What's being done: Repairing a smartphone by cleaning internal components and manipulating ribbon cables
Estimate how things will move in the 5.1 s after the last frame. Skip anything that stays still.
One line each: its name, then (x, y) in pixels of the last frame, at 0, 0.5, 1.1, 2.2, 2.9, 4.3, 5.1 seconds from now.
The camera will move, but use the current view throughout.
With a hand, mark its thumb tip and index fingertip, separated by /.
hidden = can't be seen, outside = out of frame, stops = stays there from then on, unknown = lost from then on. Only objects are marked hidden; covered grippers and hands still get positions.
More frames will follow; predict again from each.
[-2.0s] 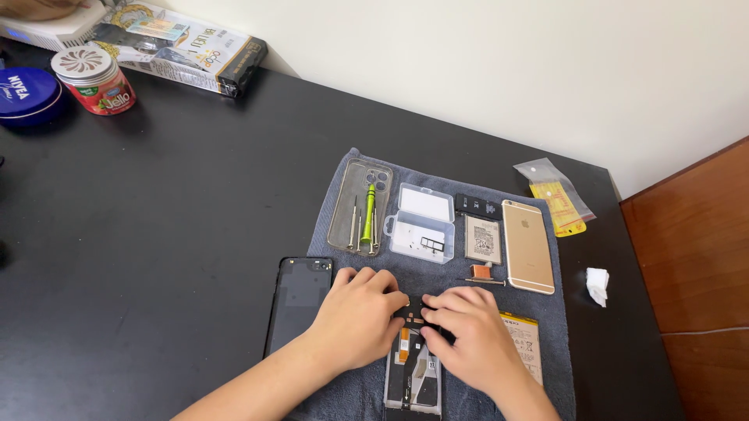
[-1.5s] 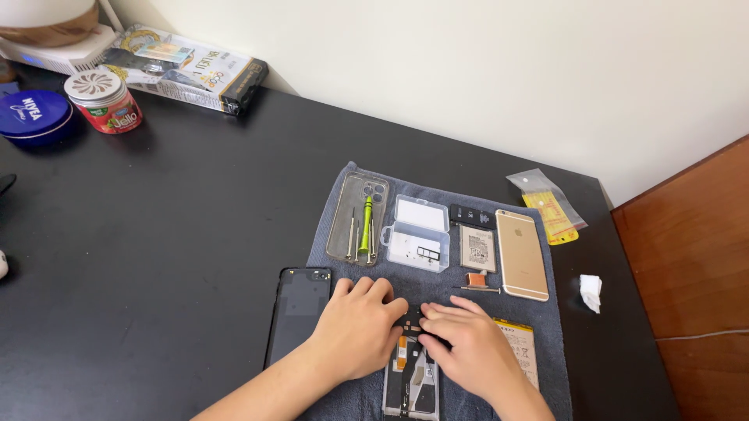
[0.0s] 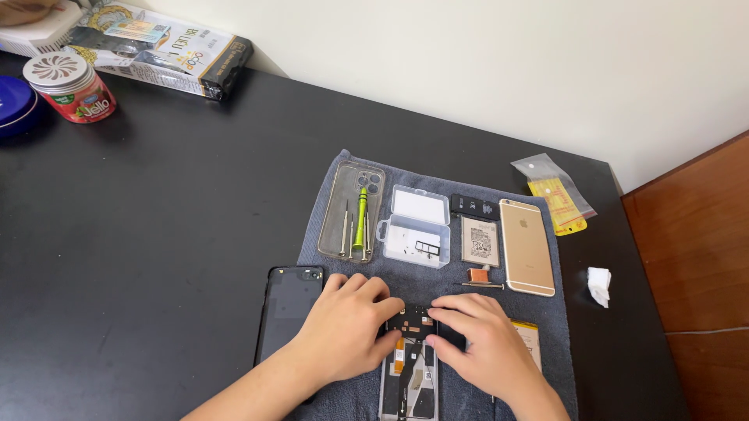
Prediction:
small silver screwdriver: (493, 400) (493, 400) hidden (493, 371) (522, 337) hidden (460, 327)
left hand: (399, 329)/(392, 316) (397, 329)/(402, 313) (398, 329)/(396, 317) (400, 328)/(403, 312) (400, 330)/(400, 314) (401, 328)/(400, 315) (407, 339)/(412, 306)
right hand: (430, 338)/(428, 315) (429, 337)/(427, 314) (428, 336)/(425, 316) (492, 392)/(498, 366) (525, 323)/(513, 303) (417, 237)/(415, 244) (437, 312)/(432, 314)

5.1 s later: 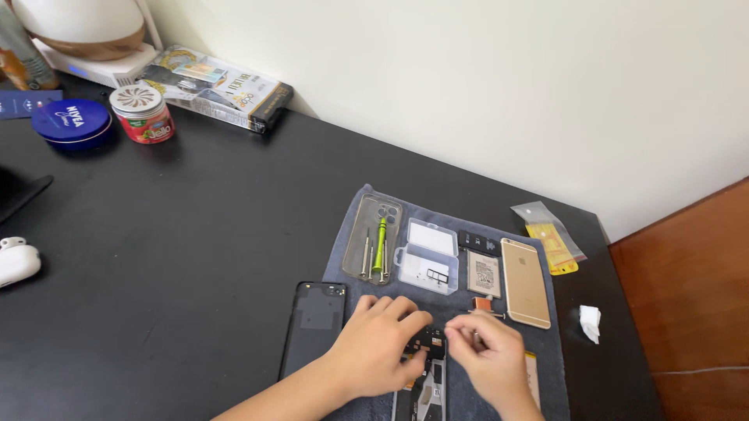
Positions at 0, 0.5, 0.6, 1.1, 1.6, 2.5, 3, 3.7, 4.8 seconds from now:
small silver screwdriver: (476, 339) (464, 344) (464, 344) (472, 341) (480, 338) (474, 336) (473, 338) (468, 339) (423, 300)
left hand: (425, 352)/(429, 323) (431, 333)/(432, 341) (431, 334)/(435, 343) (434, 337)/(433, 342) (432, 336)/(431, 342) (439, 344)/(432, 347) (438, 346)/(424, 344) (431, 347)/(425, 347) (407, 316)/(415, 296)
right hand: (450, 331)/(446, 332) (435, 340)/(434, 346) (436, 342)/(437, 351) (441, 343)/(429, 343) (488, 321)/(485, 288) (501, 327)/(492, 304) (499, 330)/(491, 307) (480, 332)/(486, 303) (428, 296)/(423, 288)

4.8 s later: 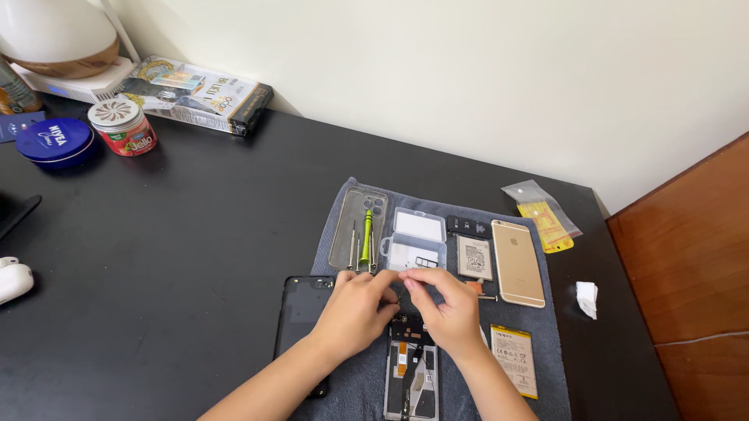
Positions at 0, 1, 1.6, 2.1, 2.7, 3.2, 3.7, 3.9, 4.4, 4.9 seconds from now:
left hand: (394, 305)/(401, 285) (395, 307)/(400, 291) (376, 292)/(387, 282) (369, 301)/(370, 304) stops

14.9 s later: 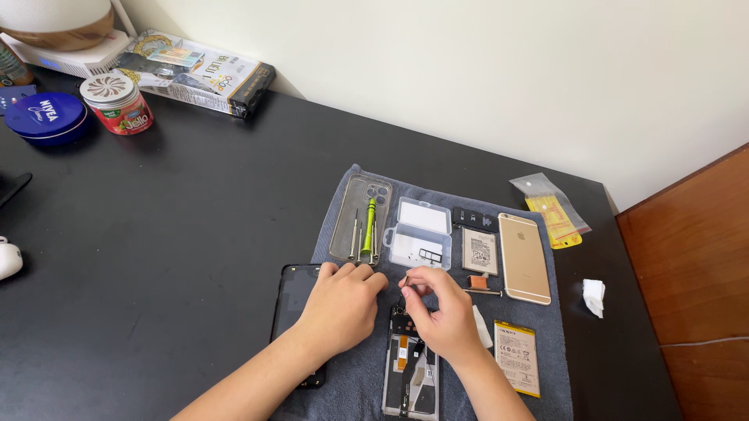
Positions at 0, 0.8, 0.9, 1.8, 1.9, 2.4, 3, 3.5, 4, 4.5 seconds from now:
small silver screwdriver: (404, 290) (444, 269) (466, 265) (483, 288) (484, 288) stops
left hand: (366, 297)/(373, 296) (365, 299)/(374, 296) (365, 297)/(375, 295) (395, 231)/(392, 235) (396, 229)/(397, 229) (389, 241)/(394, 238) (386, 245)/(389, 246) (385, 245)/(390, 252) (376, 236)/(384, 243) (387, 231)/(389, 243)
right hand: (408, 289)/(408, 277) (443, 272)/(453, 258) (467, 269)/(486, 252) (483, 294)/(499, 277) stops

